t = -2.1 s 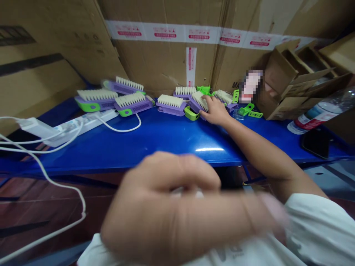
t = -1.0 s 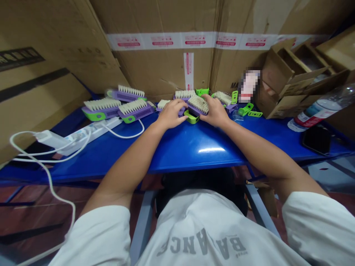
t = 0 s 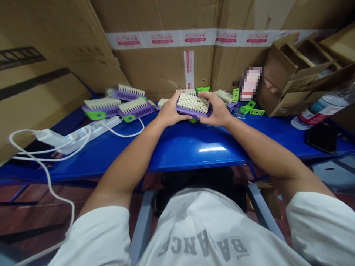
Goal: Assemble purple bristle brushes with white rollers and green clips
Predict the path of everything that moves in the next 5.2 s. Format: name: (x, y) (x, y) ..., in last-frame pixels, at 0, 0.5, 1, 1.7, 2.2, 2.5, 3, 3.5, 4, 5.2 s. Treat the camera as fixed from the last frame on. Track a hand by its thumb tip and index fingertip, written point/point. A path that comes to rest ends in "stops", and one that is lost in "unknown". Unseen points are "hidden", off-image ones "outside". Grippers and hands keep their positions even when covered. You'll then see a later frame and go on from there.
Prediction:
purple brush with white bristles: (194, 106) (196, 105) (207, 88) (207, 89) (207, 90) (206, 91) (205, 93) (204, 94) (203, 96) (200, 102)
green and black end clip: (193, 120) (193, 120) (193, 117) (193, 114) (187, 100) (180, 99) (179, 103) stops
left hand: (190, 118)/(185, 92) (194, 117)/(186, 87) (194, 125)/(193, 116) (191, 117)/(193, 117) (187, 102)/(186, 103) (189, 105)/(181, 104) (186, 110)/(182, 92) (184, 112)/(184, 90) stops
right hand: (195, 119)/(193, 95) (196, 116)/(196, 92) (204, 99)/(212, 82) (202, 101)/(211, 83) (201, 103)/(211, 85) (201, 104)/(210, 86) (201, 106)/(208, 86) (200, 107)/(207, 88) (200, 109)/(205, 90) (204, 113)/(199, 94)

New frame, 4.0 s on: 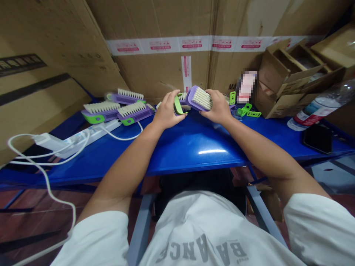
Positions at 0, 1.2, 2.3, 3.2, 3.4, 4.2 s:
purple brush with white bristles: (200, 99) (197, 105) (197, 108) (197, 108) (196, 109) (195, 111)
green and black end clip: (178, 106) (179, 107) (180, 109) (180, 110) (181, 111) (181, 115)
left hand: (184, 114)/(181, 92) (183, 116)/(183, 93) (183, 118)/(186, 98) (184, 119)/(186, 99) (184, 119)/(187, 99) (183, 122)/(189, 103)
right hand: (198, 112)/(202, 93) (201, 116)/(197, 97) (201, 118)/(195, 98) (201, 118)/(194, 99) (199, 118)/(193, 99) (201, 120)/(191, 102)

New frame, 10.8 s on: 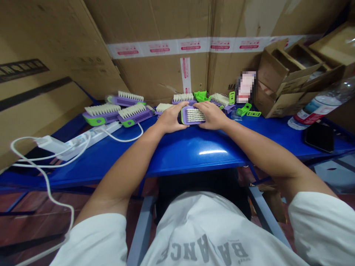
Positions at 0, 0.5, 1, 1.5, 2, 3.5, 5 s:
green clip with metal spring: hidden hidden hidden hidden hidden (217, 106) (214, 97)
left hand: (186, 125)/(189, 104) (188, 127)/(191, 104) (187, 127)/(191, 104) (189, 127)/(193, 105) (188, 128)/(191, 104) (192, 132)/(192, 110) (192, 132)/(193, 110)
right hand: (199, 124)/(189, 107) (197, 124)/(188, 107) (198, 124)/(188, 107) (197, 125)/(187, 107) (195, 126)/(187, 105) (219, 111)/(213, 107) (214, 99)/(212, 95)

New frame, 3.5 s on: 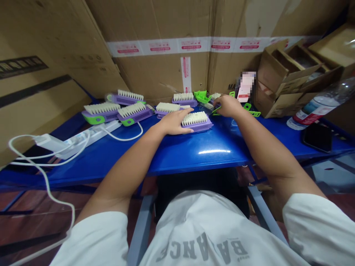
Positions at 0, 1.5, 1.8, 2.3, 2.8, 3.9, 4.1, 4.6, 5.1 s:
purple brush with white bristles: (196, 121) (196, 121) (196, 121) (198, 124) (197, 122) (190, 109) (189, 109) (189, 105) (190, 105)
green clip with metal spring: (217, 106) (215, 97) (214, 95) (214, 94) (215, 94) stops
left hand: (192, 131)/(192, 110) (192, 131)/(193, 109) (192, 132)/(193, 109) (189, 133)/(196, 111) (188, 129)/(197, 110) (184, 119)/(186, 101) stops
right hand: (219, 111)/(213, 107) (214, 99)/(212, 95) (211, 96)/(210, 91) (214, 97)/(209, 91) (211, 96)/(211, 94) (212, 97)/(215, 94) (213, 97)/(216, 93) (210, 97)/(216, 95) (210, 98)/(215, 95)

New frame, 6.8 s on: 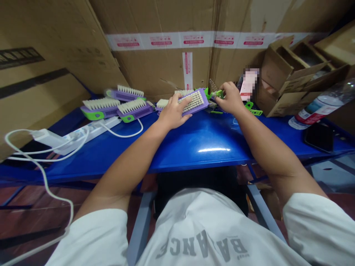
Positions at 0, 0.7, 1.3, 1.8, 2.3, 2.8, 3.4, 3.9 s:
green clip with metal spring: (219, 94) (219, 93) (223, 88) (225, 87) (227, 86) (227, 84) (234, 82) (232, 81)
right hand: (210, 97)/(216, 93) (212, 96)/(217, 92) (213, 90)/(218, 84) (214, 88)/(218, 80) (217, 88)/(220, 79) (221, 90)/(220, 79) (230, 81)/(227, 76) (228, 81)/(224, 77)

